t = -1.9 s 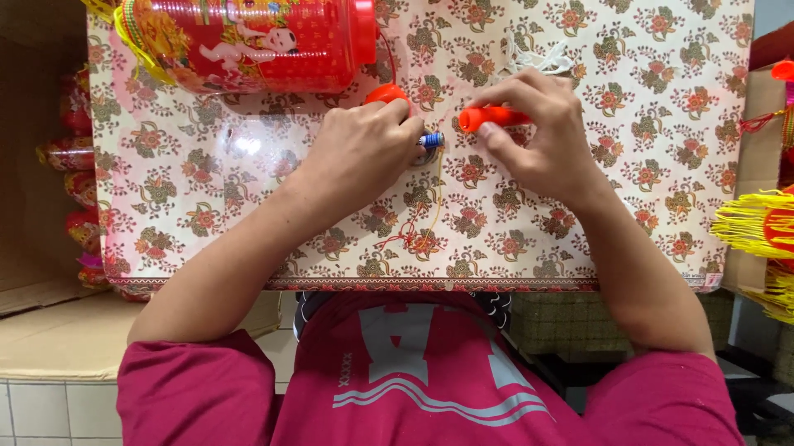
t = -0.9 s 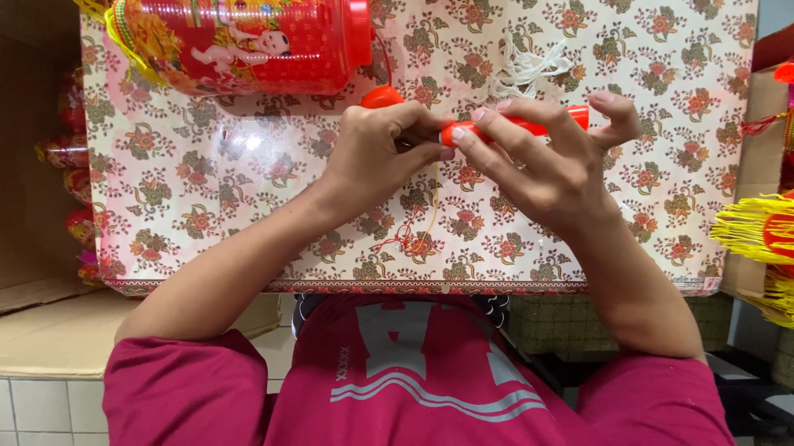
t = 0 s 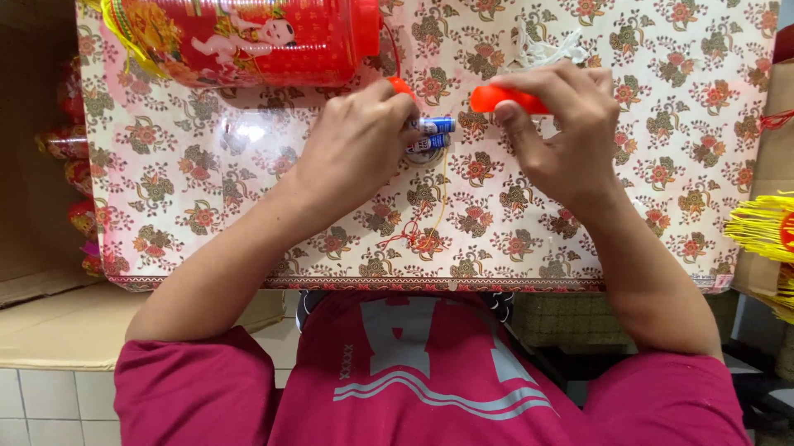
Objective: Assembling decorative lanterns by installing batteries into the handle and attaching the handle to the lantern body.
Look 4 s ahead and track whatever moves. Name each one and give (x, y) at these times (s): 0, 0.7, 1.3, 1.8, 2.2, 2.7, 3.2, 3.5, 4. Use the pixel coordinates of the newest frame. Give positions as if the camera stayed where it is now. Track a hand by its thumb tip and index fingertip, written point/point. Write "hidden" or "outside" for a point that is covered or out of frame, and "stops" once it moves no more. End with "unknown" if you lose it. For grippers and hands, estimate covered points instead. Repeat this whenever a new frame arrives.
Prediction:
orange-red handle tube: (521, 100) (478, 145) (504, 109) (493, 129) (500, 133) (489, 141) (490, 123) (498, 121) (495, 120)
orange-red handle cap: hidden hidden (381, 179) (432, 124) (440, 127) (444, 125) (441, 115) stops
red heart-shaped ornament: (398, 88) (398, 88) (398, 88) (402, 64) (414, 70) (391, 83) (402, 52) (404, 47) (409, 50)
left hand: (416, 129)/(401, 121) (387, 137)/(397, 134) (341, 159)/(381, 150) (433, 132)/(431, 111) (451, 134)/(441, 112) (440, 112)/(441, 106) (438, 96)/(439, 94) (437, 96)/(444, 89) (452, 105)/(445, 92)
right hand: (498, 100)/(496, 86) (462, 142)/(444, 128) (496, 108)/(484, 94) (455, 135)/(466, 115) (465, 134)/(467, 121) (460, 142)/(477, 124) (455, 149)/(485, 101) (494, 126)/(488, 104) (494, 127)/(494, 111)

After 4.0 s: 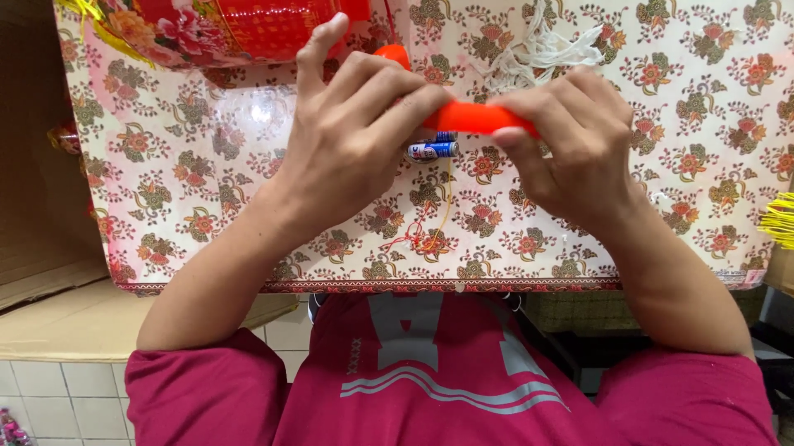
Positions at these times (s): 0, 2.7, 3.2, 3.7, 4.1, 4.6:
red lantern with yellow tassel: (217, 28) hidden outside outside outside outside

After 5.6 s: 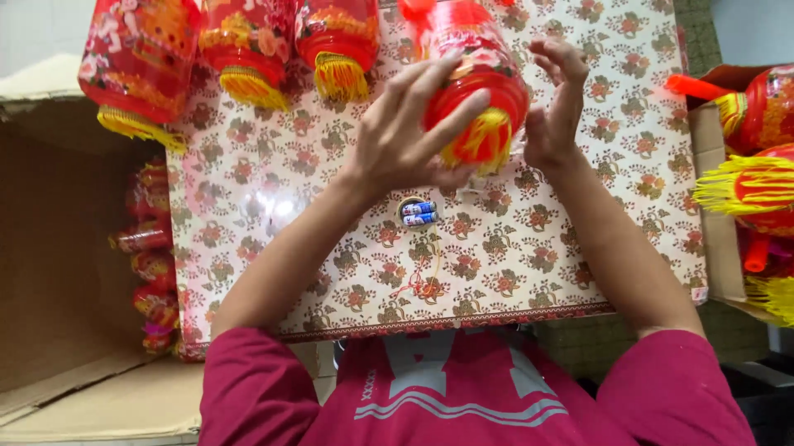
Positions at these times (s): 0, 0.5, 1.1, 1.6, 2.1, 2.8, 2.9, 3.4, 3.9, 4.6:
red lantern with yellow tassel: (469, 72) (299, 118) (263, 167) (265, 220) stops
orange-red handle tube: hidden (499, 91) (524, 149) (524, 169) (491, 161) (472, 181) (470, 180) (464, 176) (470, 177) (464, 180)
orange-red handle cap: hidden (479, 72) (472, 131) (467, 174) (453, 160) (436, 185) (432, 186) stops
red heart-shaped ornament: (416, 7) (494, 130) (411, 166) (408, 187) hidden hidden hidden hidden hidden hidden
left hand: (486, 147)/(476, 96) (196, 184)/(191, 97) (174, 198)/(203, 161) (404, 185)/(378, 195) (418, 165)/(416, 163) (447, 191)/(431, 169) (447, 194)/(426, 180) (443, 184)/(418, 175) (437, 179)/(427, 165) (442, 185)/(426, 163)
right hand: (533, 108)/(542, 50) (491, 103)/(497, 109) (459, 148)/(458, 137) (457, 184)/(462, 165) (462, 183)/(467, 161) (439, 188)/(447, 172) (452, 173)/(446, 172) (450, 190)/(454, 170) stops

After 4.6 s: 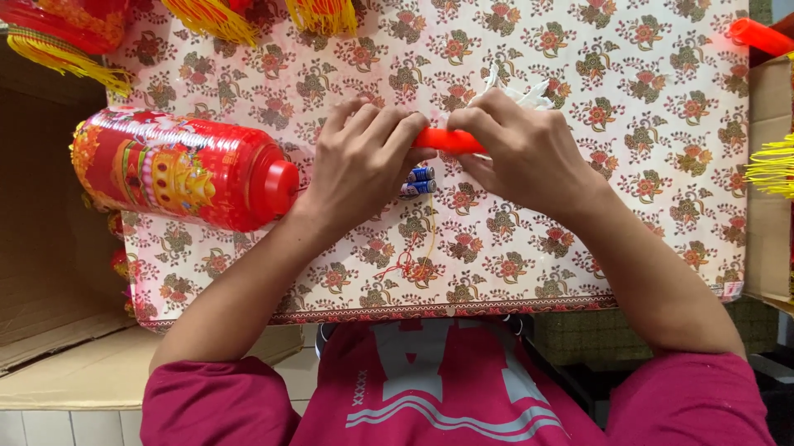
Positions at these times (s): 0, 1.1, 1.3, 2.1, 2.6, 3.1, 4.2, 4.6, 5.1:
blue and white battery: (417, 188) (417, 188) (417, 188) (417, 188) hidden hidden (461, 153) (401, 148) (427, 109)
blue and white battery: (418, 175) (418, 175) (427, 163) (469, 104) (449, 145) hidden hidden hidden hidden
orange-red handle tube: (465, 142) (460, 117) (429, 140) (408, 136) (421, 150) (423, 160) (411, 150) (400, 152) (516, 67)
orange-red handle cap: (424, 138) (409, 106) (397, 99) stops
left hand: (438, 146)/(422, 114) (445, 145)/(425, 96) (441, 152)/(435, 118) (429, 144)/(425, 105) (439, 164)/(439, 123) (430, 167)/(443, 141) (439, 163)/(436, 124) (416, 153)/(413, 126) (412, 115)/(407, 76)
right hand: (447, 149)/(457, 127) (457, 131)/(460, 104) (433, 157)/(441, 132) (496, 109)/(510, 97) (462, 152)/(472, 145) (445, 178)/(446, 167) (476, 160)/(493, 159) (430, 184)/(457, 122) (468, 101)/(480, 82)

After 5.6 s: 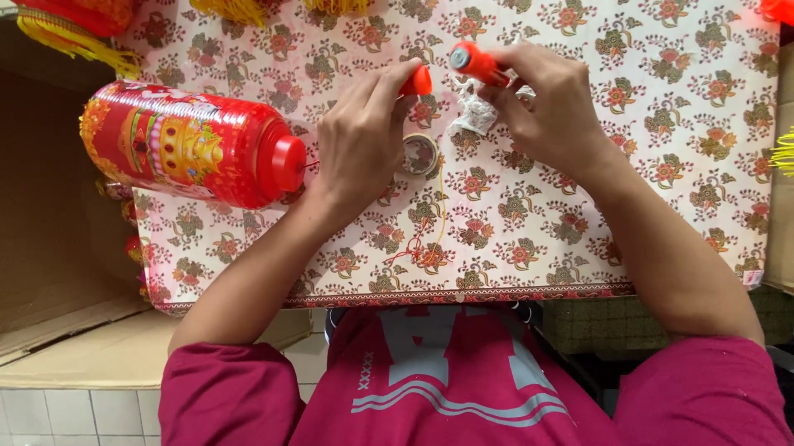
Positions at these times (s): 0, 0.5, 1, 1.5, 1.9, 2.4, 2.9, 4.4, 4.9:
blue and white battery: (460, 58) (430, 87) hidden hidden hidden hidden hidden hidden hidden
orange-red handle tube: (484, 67) (472, 78) (483, 77) (489, 86) (485, 86) (502, 90) (501, 92) (482, 115) (476, 135)
orange-red handle cap: (417, 82) (426, 83) (420, 81) (426, 96) (416, 87) (424, 96) (437, 99) (438, 110) (444, 127)
left hand: (414, 93)/(410, 61) (405, 95)/(413, 60) (402, 93)/(407, 59) (423, 110)/(419, 78) (407, 101)/(412, 79) (422, 112)/(421, 81) (430, 117)/(426, 90) (424, 119)/(427, 96) (437, 138)/(431, 115)
right hand: (484, 87)/(481, 70) (491, 80)/(484, 50) (497, 73)/(504, 57) (527, 55)/(504, 66) (501, 88)/(506, 75) (541, 67)/(529, 57) (537, 56)/(519, 83) (461, 131)/(476, 108) (457, 153)/(471, 133)

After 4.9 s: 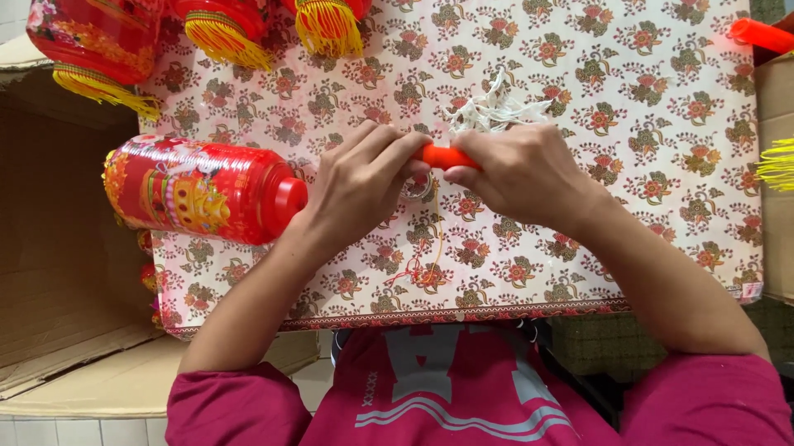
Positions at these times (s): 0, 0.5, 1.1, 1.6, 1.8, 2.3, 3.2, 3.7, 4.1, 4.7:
red lantern with yellow tassel: (203, 188) (203, 188) (241, 138) (257, 141) (259, 140) (259, 139) (214, 144) (219, 139) stops
orange-red handle tube: (465, 159) (480, 104) (500, 90) (502, 103) (496, 105) (507, 124) (484, 139) (464, 172) (460, 156) (468, 153)
orange-red handle cap: (429, 154) (441, 85) (464, 56) (466, 67) (455, 71) (470, 66) (446, 100) (426, 168) (416, 154) (413, 152)
red heart-shaped ornament: hidden (371, 124) (403, 64) (417, 70) (415, 69) (414, 71) (400, 98) (400, 139) hidden hidden
left hand: (429, 162)/(423, 142) (327, 198)/(277, 76) (342, 154)/(270, 65) (350, 166)/(292, 61) (350, 167)/(293, 61) (356, 171)/(292, 59) (315, 88)/(286, 54) (419, 159)/(415, 149) (429, 161)/(407, 138) (426, 162)/(406, 135)
right hand: (448, 176)/(461, 157) (478, 106)/(474, 120) (483, 92)/(475, 73) (506, 108)/(482, 110) (481, 107)/(473, 83) (516, 79)/(463, 110) (481, 136)/(465, 153) (442, 170)/(433, 169) (449, 158)/(436, 148) (444, 164)/(457, 143)

